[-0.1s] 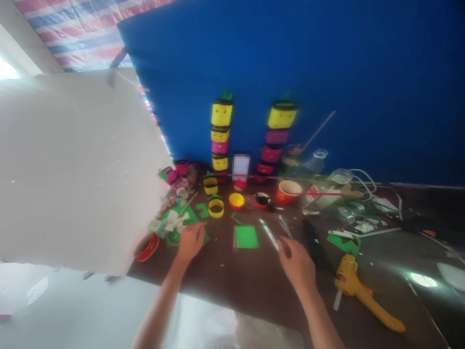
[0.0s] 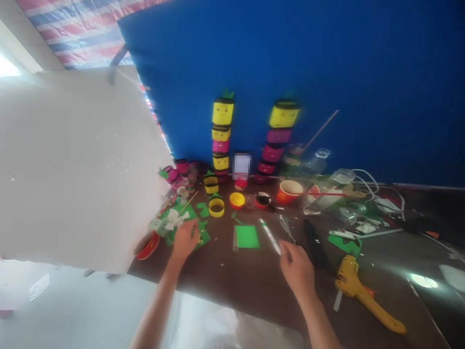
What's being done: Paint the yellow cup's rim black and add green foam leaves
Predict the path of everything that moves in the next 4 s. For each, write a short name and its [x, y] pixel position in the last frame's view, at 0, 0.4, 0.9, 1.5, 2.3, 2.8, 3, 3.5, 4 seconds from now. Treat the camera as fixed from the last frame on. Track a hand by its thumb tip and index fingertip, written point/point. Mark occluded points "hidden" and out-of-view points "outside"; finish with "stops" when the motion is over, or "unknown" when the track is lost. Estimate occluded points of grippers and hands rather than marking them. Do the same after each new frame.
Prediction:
white marker with green band: [270, 237] [270, 237] [270, 237] [270, 237] [270, 237] [270, 237] [270, 237] [270, 237] [281, 234]
pale yellow cutout piece: hidden [200, 238] [203, 235] [191, 223] [216, 228] [244, 234] [248, 236] stops
left hand: [195, 227]/[200, 221] [190, 240]/[195, 233] [197, 242]/[199, 242] [186, 221]/[188, 222] [206, 229]/[212, 231] [240, 237]/[240, 234] [242, 238]/[242, 235] [244, 232]/[250, 232] [247, 252]/[249, 239]
right hand: [282, 247]/[276, 241] [255, 250]/[251, 237] [258, 251]/[253, 240] [259, 253]/[253, 243] [255, 246]/[252, 238] [253, 239]/[255, 235] [258, 241]/[259, 238] [284, 246]/[281, 243] [282, 241]/[279, 237]

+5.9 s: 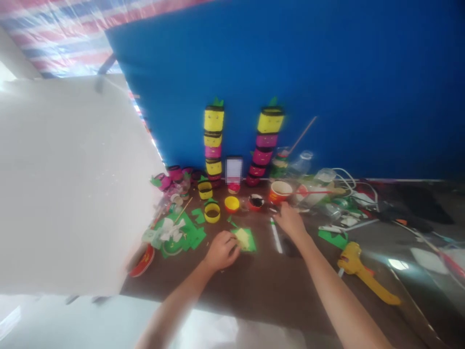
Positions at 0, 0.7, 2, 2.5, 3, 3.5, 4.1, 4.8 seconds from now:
clear pen with black grip: hidden hidden hidden [265, 243] [264, 230] [259, 230] stops
left hand: [239, 247]/[241, 243] [243, 256]/[246, 248] [230, 239]/[234, 239] [249, 266]/[249, 248] [252, 271]/[250, 246] stops

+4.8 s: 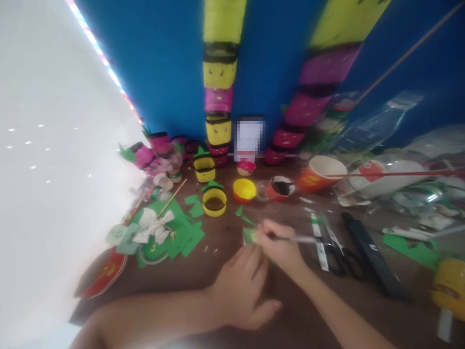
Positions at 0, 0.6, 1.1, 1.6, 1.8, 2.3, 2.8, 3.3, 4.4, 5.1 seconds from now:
clear pen with black grip: [293, 239] [294, 238] [294, 237] [302, 235] [301, 238] stops

